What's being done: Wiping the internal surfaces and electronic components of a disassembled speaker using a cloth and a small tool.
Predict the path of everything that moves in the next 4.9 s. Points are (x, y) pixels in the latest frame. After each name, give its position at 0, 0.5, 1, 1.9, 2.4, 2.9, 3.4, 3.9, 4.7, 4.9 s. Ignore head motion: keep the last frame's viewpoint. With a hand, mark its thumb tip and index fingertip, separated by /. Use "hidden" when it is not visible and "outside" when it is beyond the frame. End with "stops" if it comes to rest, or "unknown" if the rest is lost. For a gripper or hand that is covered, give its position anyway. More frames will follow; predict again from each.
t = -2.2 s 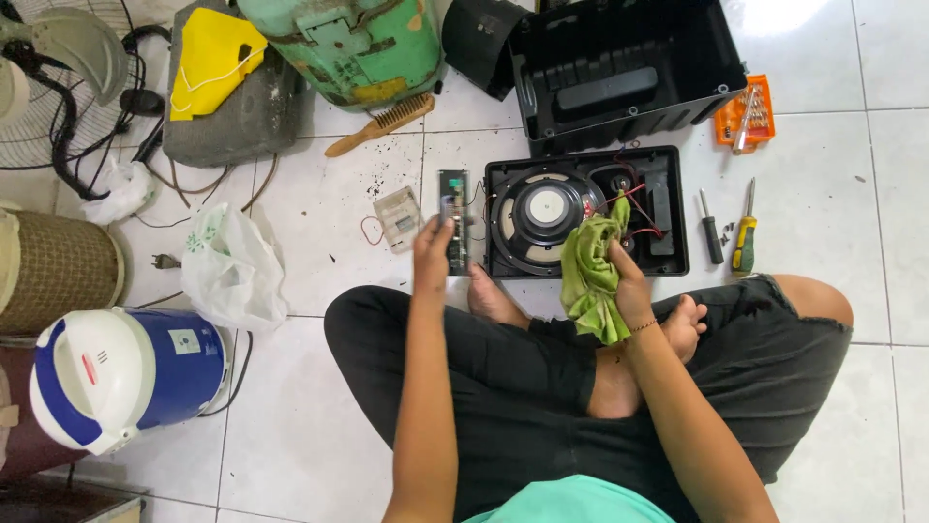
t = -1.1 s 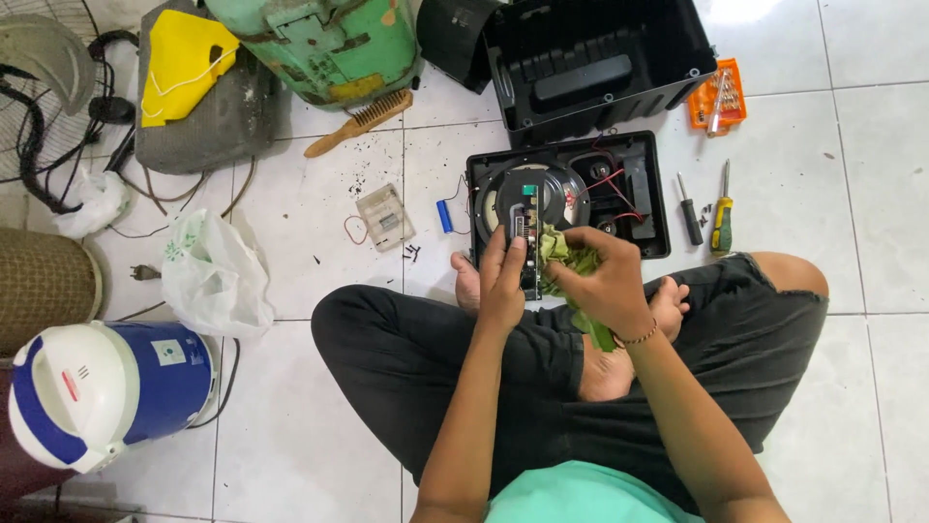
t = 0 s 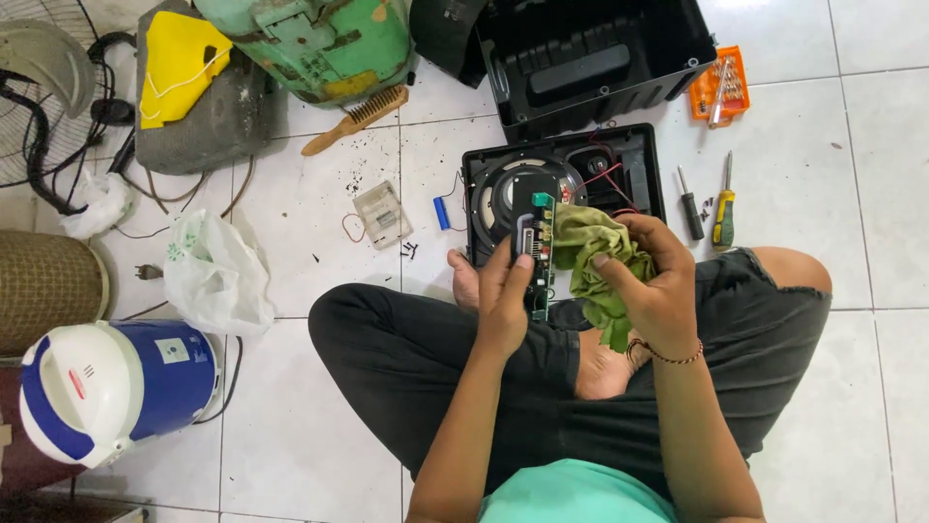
green circuit board with black faceplate: (539, 257) (547, 264) (547, 277) (547, 281) (549, 280) (549, 276) (534, 274) (514, 270) (533, 272) (539, 273)
light green cloth: (599, 264) (611, 266) (615, 236) (610, 238) (604, 253) (598, 247) (594, 252) (588, 273) stops
left hand: (535, 256)/(541, 228) (519, 263)/(544, 247) (528, 272)/(546, 258) (526, 267)/(558, 276) (537, 276)/(535, 259) (530, 270)/(544, 266) (518, 266)/(554, 267) (498, 262)/(534, 262) (507, 265)/(545, 261) (508, 263)/(538, 260)
right hand: (595, 257)/(608, 227) (605, 252)/(619, 236) (609, 219)/(632, 210) (624, 209)/(633, 208) (579, 232)/(582, 221) (594, 216)/(587, 219) (596, 217)/(589, 215) (595, 248)/(591, 239) stops

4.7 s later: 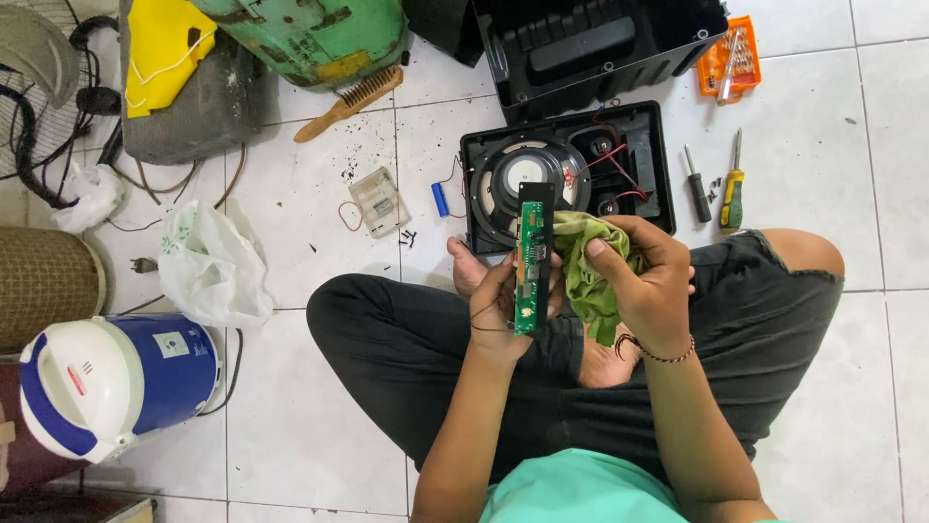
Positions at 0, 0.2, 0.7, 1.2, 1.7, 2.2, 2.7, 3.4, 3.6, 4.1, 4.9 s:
green circuit board with black faceplate: (533, 261) (539, 262) (553, 246) (541, 262) (536, 259) (547, 299) (539, 297) (542, 274) (535, 260) (541, 261) (535, 248)
light green cloth: (591, 267) (594, 268) (602, 276) (600, 262) (610, 259) (588, 230) (601, 232) (605, 184) (569, 187) (593, 215) (584, 215)
left hand: (505, 255)/(544, 250) (506, 252)/(538, 249) (574, 280)/(535, 222) (532, 271)/(531, 228) (516, 260)/(518, 236) (524, 286)/(526, 270) (525, 281)/(532, 292) (531, 273)/(536, 236) (537, 267)/(536, 228) (530, 266)/(529, 227) (541, 273)/(535, 227)
right hand: (590, 242)/(588, 231) (592, 240)/(591, 229) (575, 251)/(578, 229) (603, 235)/(599, 219) (616, 228)/(615, 211) (596, 222)/(588, 199) (603, 244)/(594, 219) (597, 209)/(601, 187) (568, 233)/(555, 221) (591, 224)/(594, 196) (561, 241)/(558, 232)

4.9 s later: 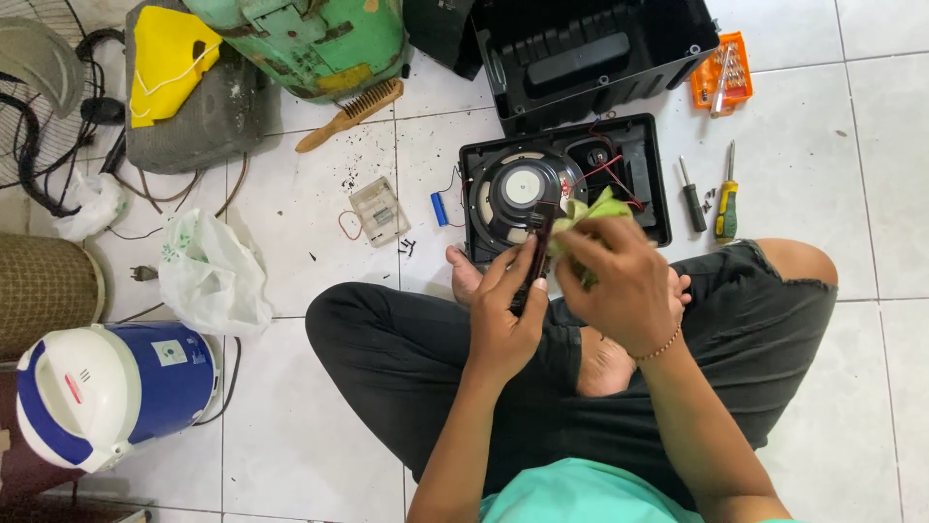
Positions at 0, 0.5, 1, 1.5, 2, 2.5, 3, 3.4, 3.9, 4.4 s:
light green cloth: (584, 224) (554, 219) (558, 239) (566, 249) (585, 288) (569, 334) (593, 263) (589, 254) (588, 241) (600, 230)
left hand: (542, 280)/(536, 235) (526, 270)/(523, 233) (528, 269)/(525, 234) (526, 259)/(520, 222) (517, 288)/(500, 240) (525, 302)/(500, 250) (528, 297)/(498, 240) (530, 303)/(496, 244) (534, 288)/(508, 234) (526, 269)/(514, 229)
right hand: (561, 249)/(558, 241) (562, 244)/(557, 229) (549, 255)/(548, 249) (548, 243)/(553, 228) (571, 283)/(574, 248) (551, 331)/(539, 272) (584, 282)/(587, 265) (569, 279)/(566, 281) (579, 240)/(579, 232) (583, 245)/(590, 228)

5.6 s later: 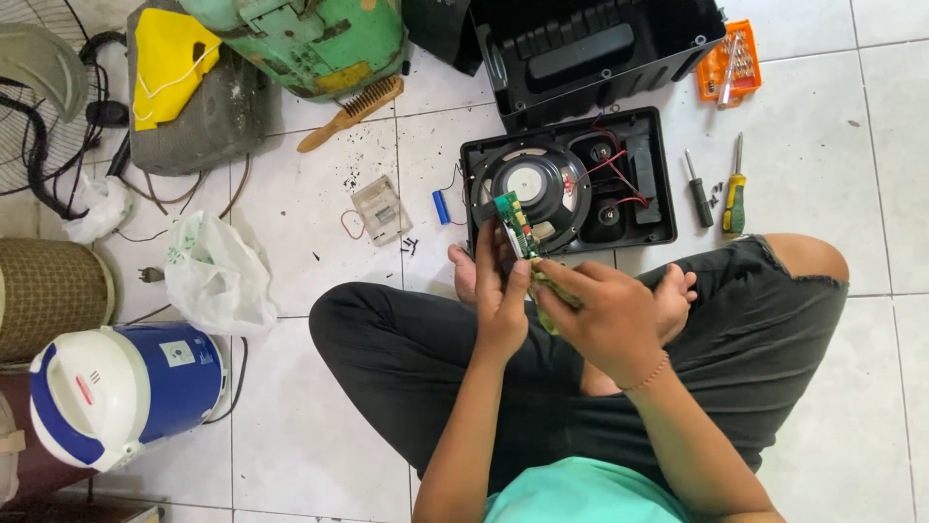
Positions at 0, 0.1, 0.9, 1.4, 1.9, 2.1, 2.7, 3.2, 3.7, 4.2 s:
green circuit board with black faceplate: (515, 237) (513, 238) (484, 232) (472, 230) (487, 224) (505, 231) (458, 221) (473, 220) (479, 223) (482, 217)
light green cloth: (549, 298) (545, 283) (518, 319) (535, 322) (551, 275) (549, 274) (556, 268) (524, 265) (556, 258) (544, 258)
left hand: (530, 259)/(490, 213) (527, 264)/(487, 220) (476, 257)/(458, 220) (467, 255)/(442, 211) (502, 252)/(455, 208) (516, 260)/(498, 209) (442, 233)/(435, 208) (459, 227)/(468, 213) (460, 220)/(472, 206) (462, 223)/(481, 204)
right hand: (541, 287)/(540, 264) (537, 287)/(535, 265) (508, 318)/(502, 286) (528, 317)/(527, 294) (545, 291)/(535, 269) (546, 292)/(528, 262) (553, 279)/(543, 253) (534, 278)/(502, 268) (560, 266)/(544, 246) (552, 272)/(540, 253)

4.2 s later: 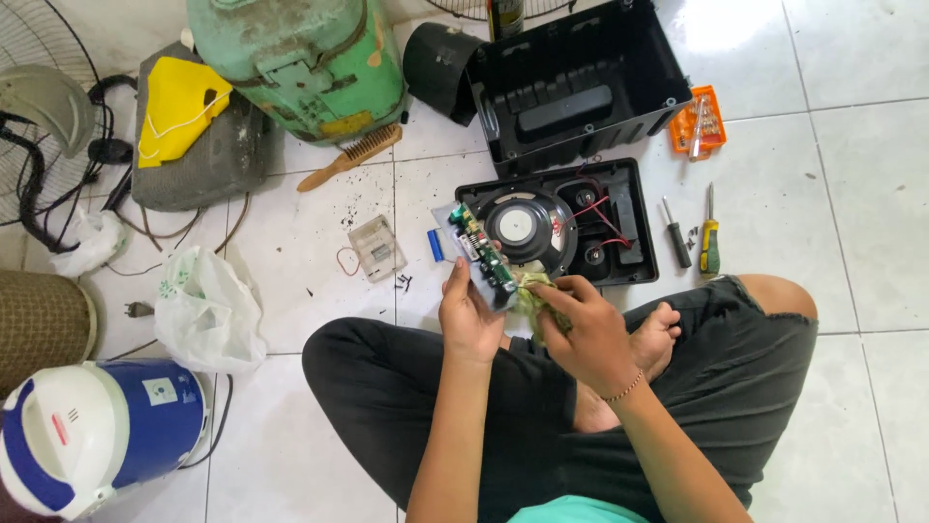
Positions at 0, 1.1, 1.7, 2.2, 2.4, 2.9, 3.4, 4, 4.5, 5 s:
green circuit board with black faceplate: (476, 254) (520, 258) (511, 256) (509, 253) (507, 253) (511, 259) (510, 266) (522, 275) stops
light green cloth: (536, 293) (548, 294) (538, 288) (555, 265) (550, 274) (549, 289) (550, 293) (574, 299) (583, 291) (586, 296)
left hand: (458, 260)/(475, 242) (526, 281)/(509, 235) (514, 281)/(495, 237) (516, 280)/(488, 240) (514, 280)/(491, 240) (522, 284)/(499, 243) (511, 285)/(491, 240) (525, 295)/(508, 250) (501, 292)/(504, 259) (501, 298)/(503, 263)
right hand: (544, 306)/(532, 289) (542, 318)/(529, 292) (538, 317)/(525, 296) (546, 302)/(526, 284) (546, 292)/(525, 277) (529, 289)/(528, 275) (542, 299)/(544, 282) (556, 272)/(563, 263) (568, 275)/(578, 263) (555, 291)/(574, 273)

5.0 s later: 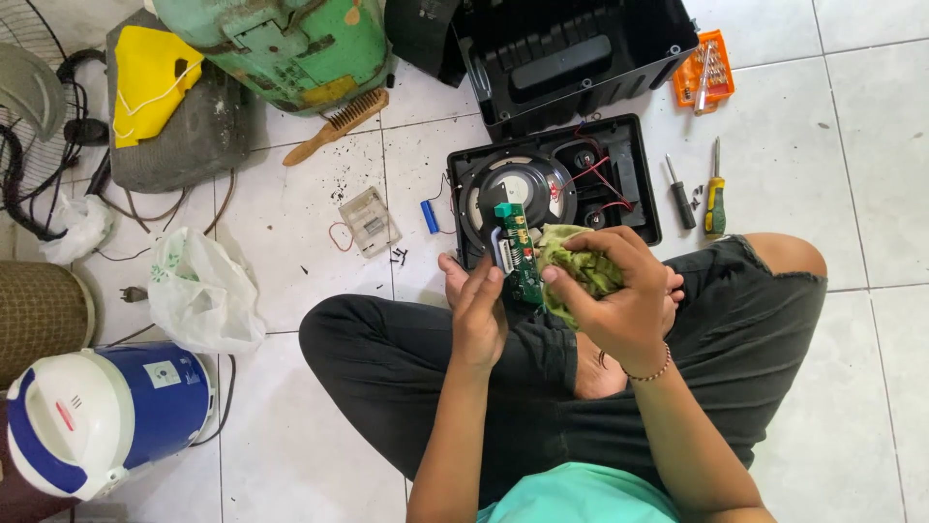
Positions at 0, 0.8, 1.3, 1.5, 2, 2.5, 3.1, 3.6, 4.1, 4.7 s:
green circuit board with black faceplate: (514, 254) (513, 256) (513, 257) (509, 257) (507, 257) (507, 261) (495, 276) (498, 279) (506, 279) (516, 281)
light green cloth: (579, 269) (590, 273) (614, 264) (615, 265) (618, 263) (614, 264) (610, 268) (607, 271) (605, 271) (580, 276)
left hand: (493, 273)/(494, 236) (505, 276)/(499, 235) (508, 285)/(497, 236) (504, 286)/(488, 235) (497, 288)/(479, 237) (492, 288)/(484, 246) (461, 276)/(510, 261) (469, 287)/(511, 273) (479, 290)/(507, 262) (492, 286)/(509, 254)
right hand: (547, 264)/(566, 245) (571, 261)/(588, 241) (629, 242)/(647, 224) (633, 239)/(648, 223) (634, 237)/(651, 222) (627, 240)/(645, 224) (620, 243)/(638, 228) (615, 247)/(634, 231) (613, 247)/(628, 231) (575, 262)/(585, 247)

